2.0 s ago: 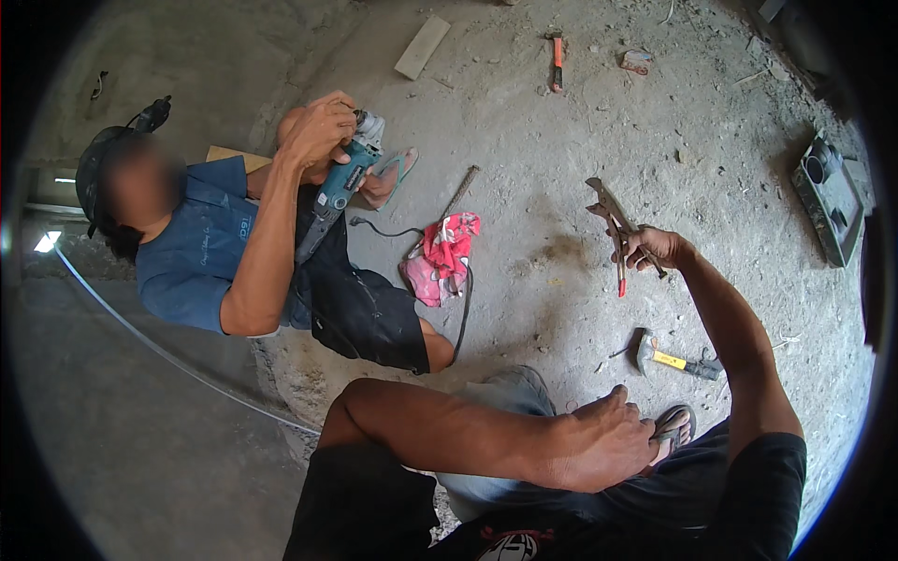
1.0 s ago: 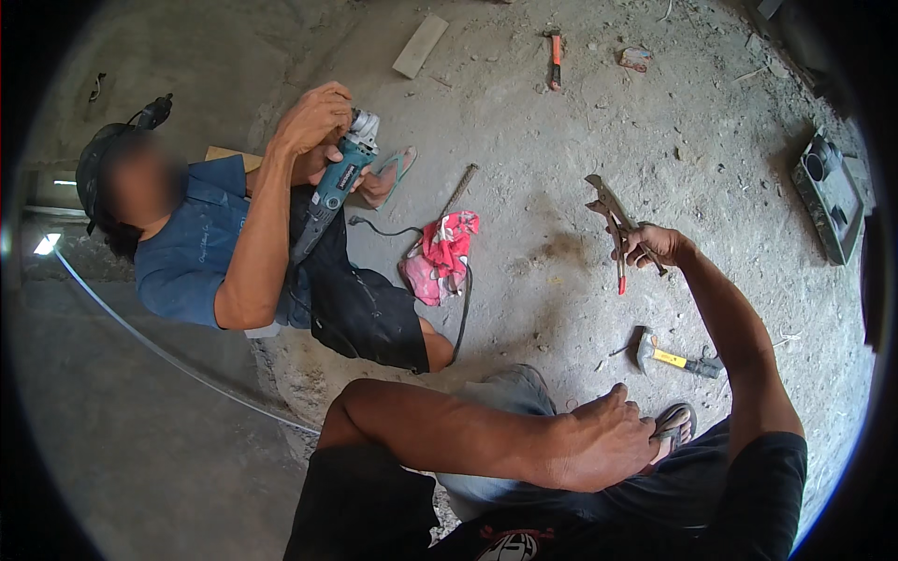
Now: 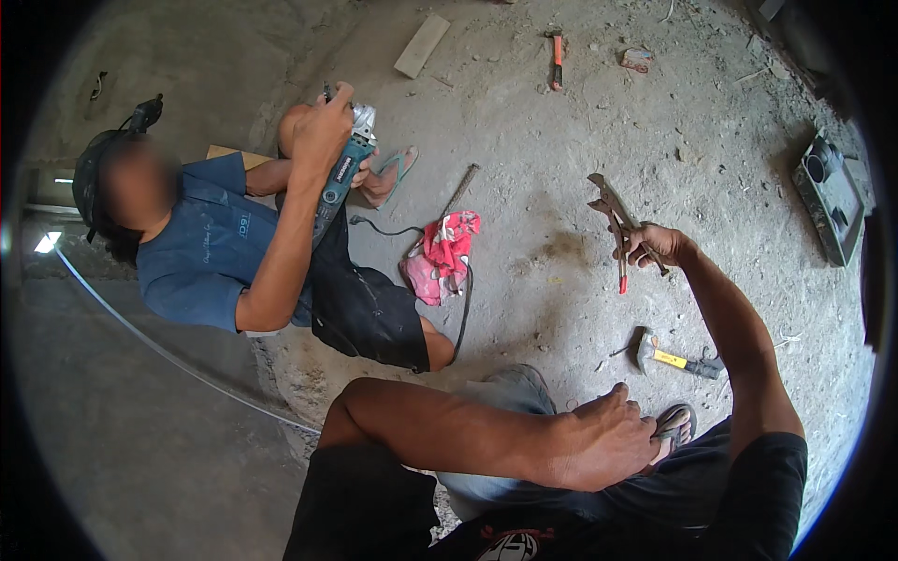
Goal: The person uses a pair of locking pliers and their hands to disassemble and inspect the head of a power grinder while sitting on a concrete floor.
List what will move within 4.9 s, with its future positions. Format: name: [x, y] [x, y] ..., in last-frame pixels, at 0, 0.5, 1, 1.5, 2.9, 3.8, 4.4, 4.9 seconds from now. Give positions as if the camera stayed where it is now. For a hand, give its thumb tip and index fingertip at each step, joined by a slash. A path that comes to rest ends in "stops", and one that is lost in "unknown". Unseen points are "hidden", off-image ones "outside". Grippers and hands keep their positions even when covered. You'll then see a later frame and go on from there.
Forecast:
metal locking pliers with red handle tip: [619, 222] [618, 223] [618, 221] [618, 222] [617, 223] [591, 217] [585, 217] [584, 212]
right hand: [628, 250]/[618, 244] [627, 251]/[618, 247] [631, 251]/[613, 236] [629, 252]/[614, 240] [628, 253]/[616, 244] [609, 249]/[585, 232] [605, 251]/[578, 230] [603, 248]/[576, 228]

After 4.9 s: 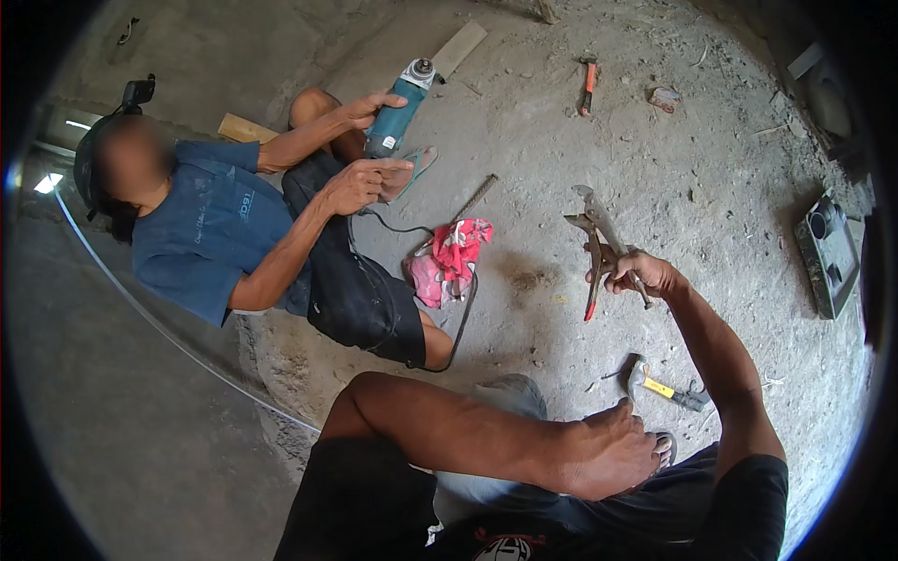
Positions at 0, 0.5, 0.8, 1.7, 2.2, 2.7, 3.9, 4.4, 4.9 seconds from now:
metal locking pliers with red handle tip: [599, 238] [597, 229] [599, 223] [586, 221] [581, 219] [586, 225] [665, 156] [669, 167] [661, 185]
left hand: [633, 472]/[632, 456] [631, 468]/[645, 448] [631, 468]/[646, 447] [626, 470]/[655, 445] [624, 472]/[644, 451] [626, 480]/[636, 458] [623, 476]/[646, 454] stops
right hand: [614, 274]/[588, 252] [615, 271]/[585, 242] [617, 269]/[586, 238] [600, 265]/[567, 232] [599, 269]/[563, 231] [604, 274]/[570, 237] [672, 205]/[639, 157] [678, 212]/[648, 168] [668, 223]/[644, 190]

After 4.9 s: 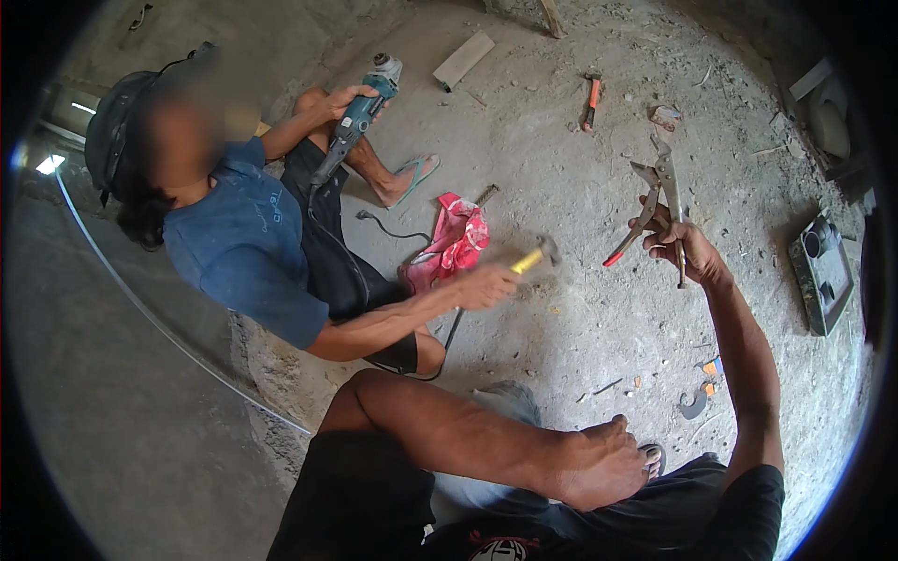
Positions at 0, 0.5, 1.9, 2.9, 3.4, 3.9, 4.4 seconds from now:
metal locking pliers with red handle tip: [659, 201] [664, 217] [659, 220] [653, 220] [650, 221] [644, 230] [645, 232]
right hand: [664, 237]/[642, 206] [672, 256]/[650, 226] [666, 264]/[644, 231] [663, 265]/[638, 230] [660, 266]/[636, 231] [656, 272]/[632, 241] [656, 273]/[632, 241]

